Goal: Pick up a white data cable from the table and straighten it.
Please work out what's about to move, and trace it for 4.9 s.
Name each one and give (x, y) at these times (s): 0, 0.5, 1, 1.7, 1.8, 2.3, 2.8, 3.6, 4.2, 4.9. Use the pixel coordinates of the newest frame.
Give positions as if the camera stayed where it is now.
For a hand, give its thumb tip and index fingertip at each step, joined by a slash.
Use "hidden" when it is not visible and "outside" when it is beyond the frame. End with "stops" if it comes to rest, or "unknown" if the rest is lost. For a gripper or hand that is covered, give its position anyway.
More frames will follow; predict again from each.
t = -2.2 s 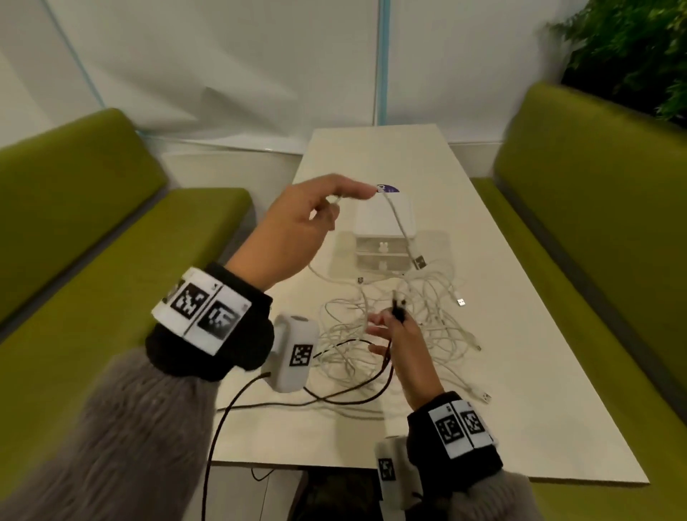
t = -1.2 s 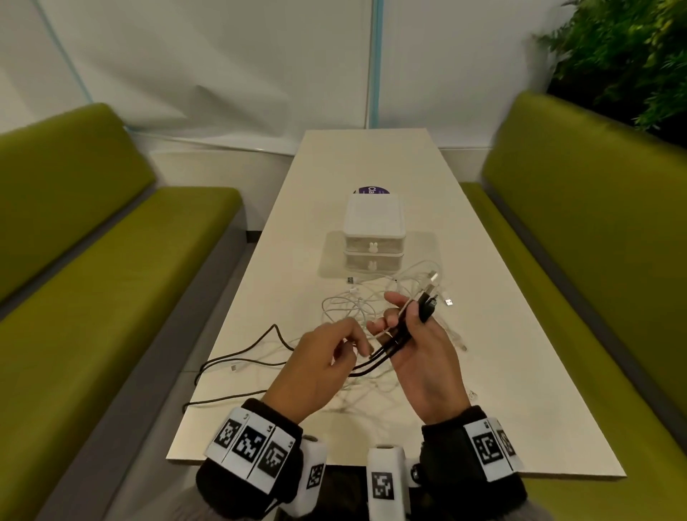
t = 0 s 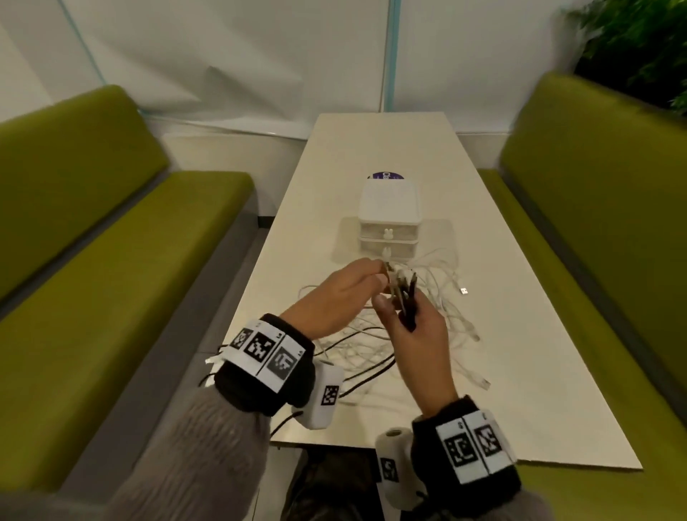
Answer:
bundle of black cables: (370, 371) (389, 353) (384, 377) (380, 374) (381, 388) (354, 373) (393, 399) (412, 275) (389, 342) (399, 377)
white data cable: (389, 281) (405, 314) (406, 302) (425, 259) (414, 297) (230, 321) (257, 314) (402, 275) (389, 338) (259, 312)
left hand: (384, 276)/(384, 291) (335, 318)/(334, 334) (400, 303)/(398, 313) (358, 280)/(360, 287) (385, 302)/(384, 307) (177, 342)/(184, 344) (403, 363)/(399, 308) (321, 241)/(321, 238) (288, 344)/(255, 341) (470, 299)/(482, 277)
right hand: (378, 292)/(378, 287) (514, 295)/(502, 302) (410, 289)/(405, 313) (473, 289)/(459, 298) (453, 290)/(436, 301) (486, 309)/(465, 301) (454, 313)/(467, 336) (577, 303)/(583, 331) (560, 313)/(565, 340) (425, 315)/(435, 335)

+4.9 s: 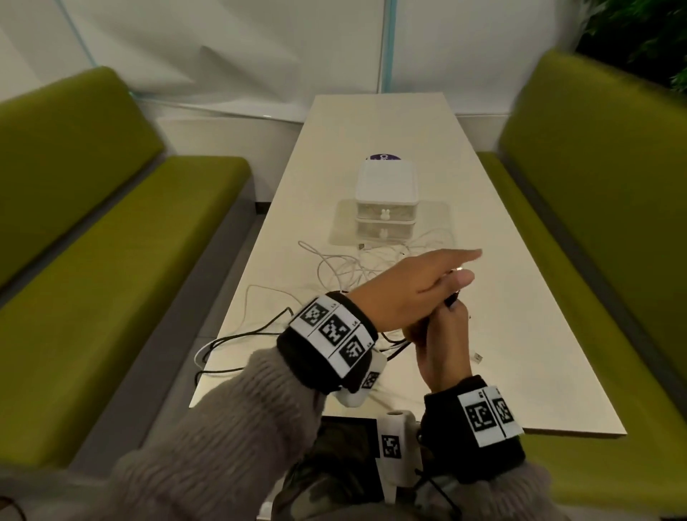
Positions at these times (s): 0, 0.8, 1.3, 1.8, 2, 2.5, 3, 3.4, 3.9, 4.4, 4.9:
bundle of black cables: (395, 348) (391, 358) (367, 357) (365, 360) (362, 364) (367, 354) (361, 336) (365, 339) (366, 349) (365, 359) (358, 346)
white data cable: (258, 288) (267, 296) (367, 362) (326, 330) (309, 317) (266, 283) (286, 293) hidden hidden hidden hidden
white data cable: (313, 250) (313, 250) (313, 258) (318, 223) (332, 175) (408, 284) (367, 258) (337, 291) (367, 255) (350, 216) (277, 219)
left hand: (463, 271)/(476, 251) (444, 288)/(461, 287) (312, 239)/(295, 258) (316, 247)/(321, 254) (311, 199)/(325, 204) (390, 290)/(387, 298) (289, 232)/(288, 242) (331, 232)/(329, 228) (335, 247)/(343, 249) (342, 236)/(345, 221) (174, 204)/(169, 182)
right hand: (421, 290)/(429, 308) (410, 290)/(387, 295) (436, 269)/(461, 292) (432, 268)/(449, 302) (419, 275)/(432, 301) (425, 255)/(388, 262) (486, 260)/(470, 277) (463, 258)/(437, 240) (421, 257)/(399, 259) (394, 273)/(408, 248) (478, 281)/(488, 277)

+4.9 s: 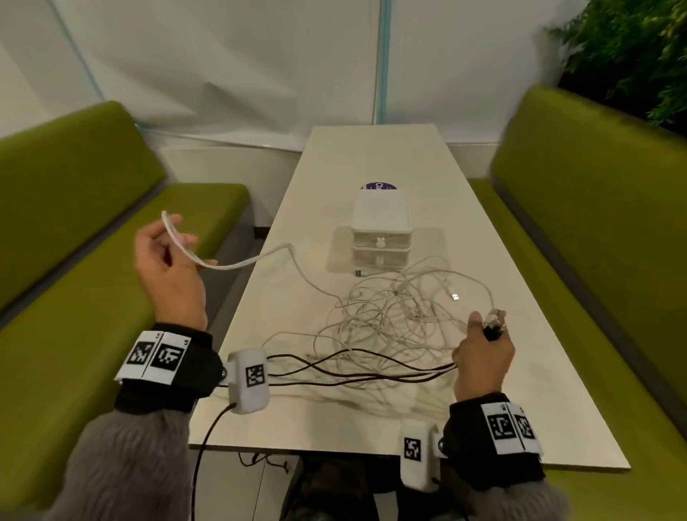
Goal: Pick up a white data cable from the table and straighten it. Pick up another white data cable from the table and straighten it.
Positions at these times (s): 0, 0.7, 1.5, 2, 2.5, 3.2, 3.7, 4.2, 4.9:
bundle of black cables: (354, 376) (364, 387) (360, 363) (343, 357) (358, 383) (316, 352) (399, 327) (381, 394) (346, 382)
white data cable: (274, 251) (315, 267) (317, 334) (300, 308) (270, 327) (282, 326) (400, 331) hidden hidden
left hand: (174, 239)/(170, 219) (296, 287)/(296, 276) (325, 321)/(329, 309) (273, 341)/(254, 320) (418, 303)/(424, 267) (403, 356)/(399, 368) (318, 343)/(309, 345) (329, 375)/(337, 324) (370, 317)/(374, 330)
right hand: (473, 310)/(483, 306) (441, 314)/(444, 291) (428, 286)/(412, 290) (466, 292)/(448, 293) (377, 318)/(373, 337) (425, 288)/(432, 310) (563, 270)/(555, 296) (474, 286)/(463, 310) (372, 313)/(365, 307)

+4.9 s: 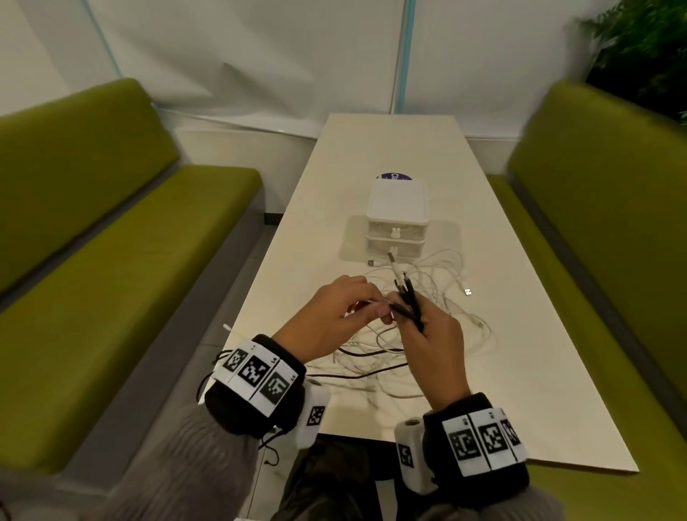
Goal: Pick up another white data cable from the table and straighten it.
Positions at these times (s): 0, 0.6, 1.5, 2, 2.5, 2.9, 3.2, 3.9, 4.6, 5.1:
bundle of black cables: (360, 367) (360, 350) (363, 353) (362, 358) (356, 341) (350, 338) (339, 347) (337, 343) (356, 330) (372, 345)
white data cable: (378, 304) (446, 361) (389, 312) (396, 332) (357, 304) (356, 297) (334, 296) (421, 322) (283, 282) (297, 285)
left hand: (387, 305)/(389, 317) (287, 274)/(289, 286) (377, 311)/(374, 324) (376, 304)/(384, 305) (284, 310)/(281, 317) (302, 298)/(310, 310) (245, 296)/(255, 304) (254, 326)/(274, 307) (267, 211)/(279, 232) (258, 260)/(290, 243)
right hand: (389, 301)/(382, 294) (488, 280)/(473, 298) (415, 304)/(404, 274) (384, 315)/(375, 294) (472, 316)/(460, 273) (452, 309)/(448, 273) (437, 321)/(419, 283) (439, 330)/(416, 294) (468, 332)/(457, 288) (506, 316)/(505, 305)

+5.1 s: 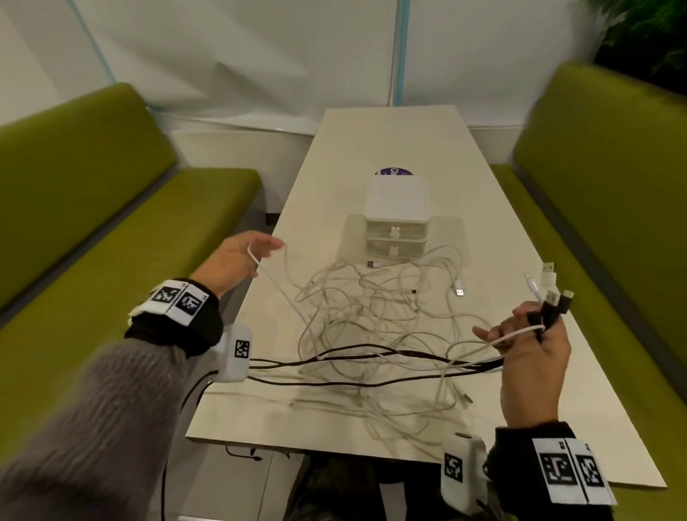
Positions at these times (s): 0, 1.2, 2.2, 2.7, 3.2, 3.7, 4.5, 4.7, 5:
bundle of black cables: (370, 357) (365, 376) (363, 357) (360, 368) (361, 368) (348, 372) (344, 375) (338, 373) (347, 374)
white data cable: (288, 295) (318, 279) (400, 264) (409, 242) (402, 244) (288, 281) (270, 274) (210, 324) (457, 383)
left hand: (247, 269)/(282, 249) (281, 240)/(315, 236) (322, 266)/(326, 276) (345, 205)/(341, 223) (335, 219)/(331, 233) (185, 218)/(183, 240) (249, 232)/(240, 240) (143, 299)/(132, 303) (317, 285)/(312, 269)
right hand: (515, 322)/(514, 311) (543, 310)/(541, 317) (494, 273)/(484, 273) (525, 285)/(511, 283) (527, 296)/(525, 285) (481, 285)/(486, 300) (490, 289)/(491, 315) (478, 291)/(492, 319) (438, 283)/(447, 306)

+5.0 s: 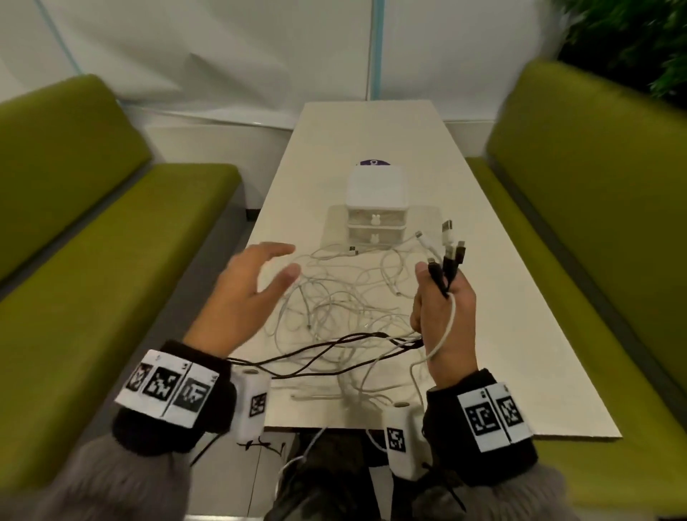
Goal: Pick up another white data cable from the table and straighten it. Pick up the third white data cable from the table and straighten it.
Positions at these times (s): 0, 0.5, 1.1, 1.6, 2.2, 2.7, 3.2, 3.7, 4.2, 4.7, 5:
bundle of black cables: (333, 348) (351, 348) (330, 343) (325, 335) (365, 321) (359, 321) (368, 324) (319, 316) (354, 350) (341, 354) (339, 351)
white data cable: hidden hidden hidden hidden hidden (359, 318) (368, 322) (319, 310) hidden hidden hidden
white data cable: hidden hidden hidden hidden hidden (359, 318) (368, 322) (319, 310) hidden hidden hidden
white data cable: (435, 349) (378, 291) (311, 247) (263, 287) (319, 385) (332, 317) (338, 322) (298, 306) hidden hidden hidden
left hand: (302, 264)/(297, 250) (377, 297)/(368, 305) (278, 222)/(279, 231) (142, 272)/(102, 275) (391, 356)/(392, 310) (276, 329)/(275, 338) (249, 336)/(248, 334) (188, 294)/(177, 300) (418, 252)/(423, 227) (412, 280)/(416, 286) (413, 268)/(422, 263)
right hand: (416, 260)/(425, 279) (379, 295)/(408, 289) (418, 258)/(418, 290) (524, 240)/(495, 285) (448, 232)/(426, 279) (503, 243)/(478, 287) (551, 263)/(538, 295) (490, 259)/(476, 305) (368, 300)/(396, 322) (365, 305)/(375, 328) (368, 285)/(368, 312)

